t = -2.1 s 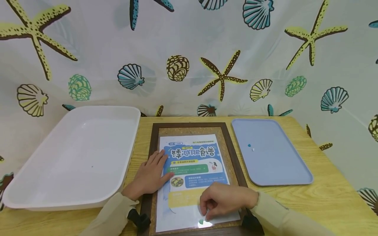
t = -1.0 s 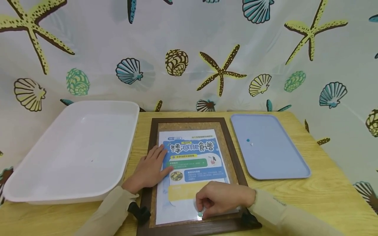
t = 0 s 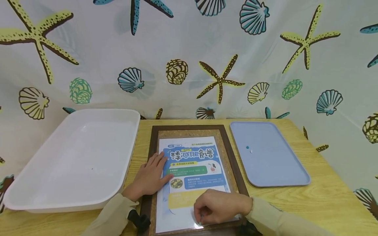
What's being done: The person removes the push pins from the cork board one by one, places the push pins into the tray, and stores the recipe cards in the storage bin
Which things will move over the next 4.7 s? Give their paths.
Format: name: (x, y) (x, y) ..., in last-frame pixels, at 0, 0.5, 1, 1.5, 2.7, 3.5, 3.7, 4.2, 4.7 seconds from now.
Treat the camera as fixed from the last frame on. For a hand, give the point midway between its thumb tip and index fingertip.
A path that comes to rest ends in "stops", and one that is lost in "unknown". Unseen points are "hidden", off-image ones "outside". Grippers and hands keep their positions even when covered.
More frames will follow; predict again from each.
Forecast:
right hand: (189, 210) (190, 210) (191, 209) (190, 209) (194, 213) (196, 210) (199, 206) (206, 192) (219, 172)

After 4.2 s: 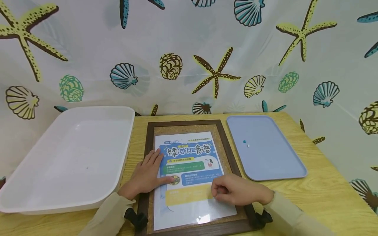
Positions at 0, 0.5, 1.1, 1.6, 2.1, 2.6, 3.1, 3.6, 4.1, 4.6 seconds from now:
right hand: (203, 188) (216, 168) (228, 154) (236, 145) (240, 142) (240, 143) (234, 144) (226, 147) (216, 152) (209, 156)

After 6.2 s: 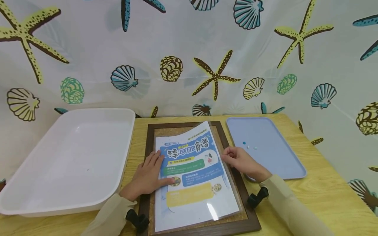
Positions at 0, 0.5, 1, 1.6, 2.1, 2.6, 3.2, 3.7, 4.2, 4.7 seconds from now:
laminated recipe card: (191, 174) (191, 173) (192, 173) (195, 164) (198, 162) (196, 163) (189, 163) (177, 162) (158, 157) (137, 154)
right hand: (209, 154) (205, 155) (205, 152) (208, 143) (212, 142) (212, 145) (207, 147) (197, 146) (183, 143) (166, 141)

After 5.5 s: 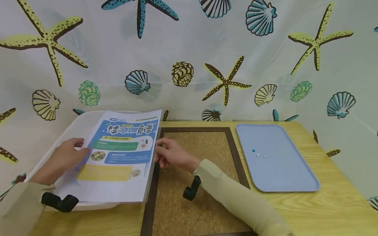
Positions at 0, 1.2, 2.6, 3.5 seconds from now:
laminated recipe card: (119, 154) (97, 153) (100, 157) (99, 157)
left hand: (85, 141) (63, 140) (75, 140) unknown
right hand: (148, 145) (128, 142) (147, 137) unknown

